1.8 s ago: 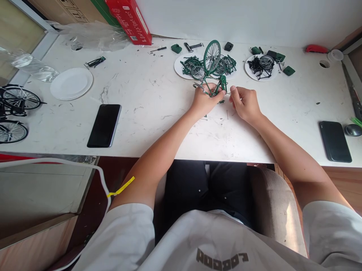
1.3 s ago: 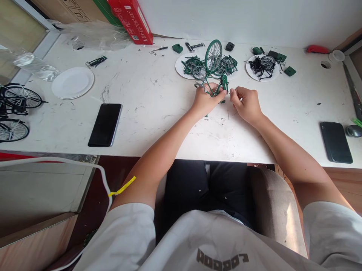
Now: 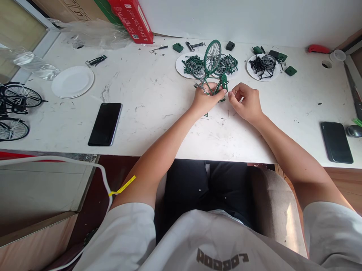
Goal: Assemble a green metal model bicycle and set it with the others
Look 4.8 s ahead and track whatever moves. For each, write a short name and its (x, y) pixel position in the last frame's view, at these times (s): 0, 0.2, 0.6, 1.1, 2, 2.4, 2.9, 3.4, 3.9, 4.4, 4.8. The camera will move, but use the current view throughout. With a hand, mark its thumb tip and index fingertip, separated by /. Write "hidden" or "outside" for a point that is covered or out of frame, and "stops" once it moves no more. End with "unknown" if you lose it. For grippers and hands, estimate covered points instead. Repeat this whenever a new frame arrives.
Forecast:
left hand: (228, 90)/(221, 94) (229, 89)/(220, 94) (228, 89)/(222, 95) (232, 89)/(223, 95) (232, 90)/(222, 94) (231, 90)/(222, 94) (231, 89)/(225, 92) (229, 90)/(226, 92) (230, 89)/(224, 93) (231, 83)/(224, 90) (229, 85)/(221, 81)
right hand: (225, 92)/(232, 98) (228, 90)/(233, 98) (230, 87)/(232, 100) (233, 86)/(232, 104) (231, 87)/(232, 103) (230, 90)/(234, 98) (233, 87)/(232, 104) (233, 88)/(232, 103) (241, 83)/(231, 100) (229, 90)/(229, 90) (227, 90)/(229, 90)

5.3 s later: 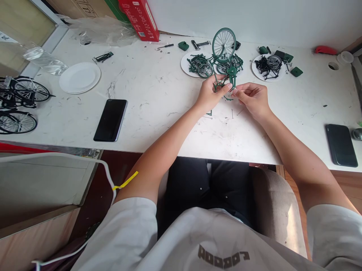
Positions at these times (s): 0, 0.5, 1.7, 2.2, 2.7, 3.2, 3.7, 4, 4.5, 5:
green model bicycle: (225, 65) (227, 62) (224, 66) (222, 70) (220, 72) (219, 73) (220, 71) (219, 71) (218, 70) (218, 66)
left hand: (235, 83)/(227, 78) (237, 83)/(230, 79) (233, 88)/(228, 79) (227, 64)/(225, 80) (230, 73)/(226, 79) (232, 73)/(225, 78) (236, 88)/(228, 83) (234, 83)/(227, 80) (235, 75)/(226, 79) (233, 74)/(226, 74)
right hand: (232, 89)/(235, 92) (239, 85)/(239, 92) (236, 89)/(242, 90) (236, 91)/(241, 91) (234, 92)/(238, 93) (231, 92)/(239, 91) (231, 92)/(232, 90) (231, 91)/(232, 91) (234, 88)/(236, 88) (239, 87)/(240, 87)

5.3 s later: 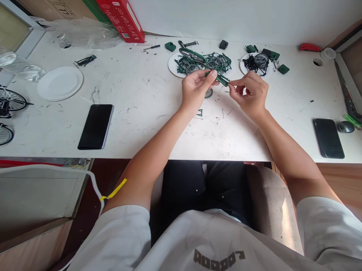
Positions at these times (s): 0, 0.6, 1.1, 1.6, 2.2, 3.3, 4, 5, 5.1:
green model bicycle: (204, 66) (205, 66) (203, 64) (188, 59) (199, 60) (199, 68) (203, 70) (206, 72) (206, 72)
green spoked model wheel: (206, 91) (206, 91) (206, 91) (206, 91) (211, 98) (221, 87) (221, 79) (223, 84) (223, 84)
left hand: (214, 70)/(213, 73) (216, 68)/(213, 75) (216, 69)/(213, 77) (194, 54)/(196, 64) (213, 71)/(201, 68) (206, 67)/(200, 69) (211, 69)/(206, 72) (217, 73)/(213, 76) (216, 74)/(212, 76)
right hand: (227, 86)/(228, 87) (226, 88)/(225, 87) (223, 90)/(224, 91) (217, 96)/(218, 96) (212, 108)/(209, 99) (223, 91)/(223, 91) (229, 83)/(228, 80) (221, 94)/(222, 77) (218, 97)/(221, 79)

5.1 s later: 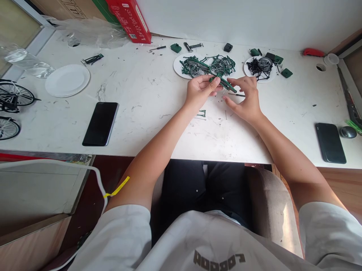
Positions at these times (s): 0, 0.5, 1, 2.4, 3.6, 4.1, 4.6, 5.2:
left hand: (221, 76)/(216, 78) (225, 78)/(219, 81) (227, 78)/(220, 82) (222, 73)/(219, 82) (216, 70)/(219, 80) (220, 73)/(219, 81) (220, 73)/(219, 81) (215, 72)/(220, 79)
right hand: (221, 99)/(226, 81) (221, 97)/(228, 82) (224, 93)/(228, 83) (227, 91)/(232, 81) (228, 92)/(233, 84) (225, 93)/(230, 87) (225, 92)/(231, 87) (229, 91)/(234, 81)

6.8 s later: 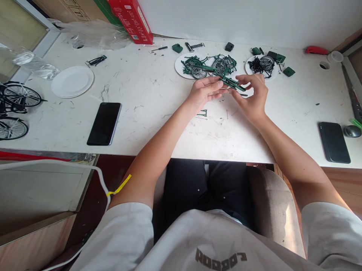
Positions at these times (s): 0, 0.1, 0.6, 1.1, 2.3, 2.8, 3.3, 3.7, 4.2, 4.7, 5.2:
green model bicycle: (218, 75) (219, 74) (227, 67) (226, 64) (226, 68) (225, 68) (226, 70) (227, 70) (224, 74) (224, 74) (229, 67)
left hand: (224, 79)/(223, 81) (225, 79)/(223, 80) (201, 59)/(221, 86) (131, 105)/(125, 99) (155, 116)/(152, 108) (152, 116)/(135, 107) (179, 124)/(180, 117) (160, 112)/(143, 102) (161, 118)/(157, 109) (206, 111)/(206, 107) (253, 82)/(225, 99)
right hand: (230, 90)/(235, 79) (230, 90)/(235, 81) (234, 86)/(241, 80) (233, 86)/(240, 79) (232, 87)/(242, 80) (232, 88)/(241, 80) (232, 87)/(240, 80) (234, 86)/(240, 80) (232, 88)/(238, 81) (231, 88)/(237, 83) (239, 88)/(241, 86)

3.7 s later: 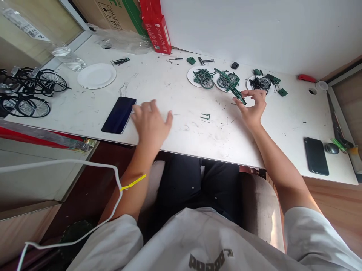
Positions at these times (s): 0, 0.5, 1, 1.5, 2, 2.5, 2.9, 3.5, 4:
green model bicycle: (231, 85) (228, 88) (228, 88) (232, 84) (232, 85) (227, 80) (228, 78) (227, 75) (220, 73)
green spoked model wheel: (239, 96) (238, 99) (237, 99) (240, 98) (238, 100) (231, 98) (231, 97) (229, 93) (225, 91)
left hand: (170, 112)/(156, 102) (170, 117)/(167, 109) (209, 116)/(209, 113) (250, 98)/(227, 108) (238, 89)/(237, 101) (233, 87)/(231, 96) (237, 90)/(230, 99) (233, 86)/(227, 94) (227, 82)/(223, 90)
right hand: (235, 99)/(241, 94) (233, 100)/(239, 95) (232, 100)/(238, 97) (239, 100)/(240, 99) (235, 99)/(235, 97) (224, 106)/(231, 93) (232, 100)/(233, 99) (229, 102)/(232, 100) (225, 115)/(226, 118)

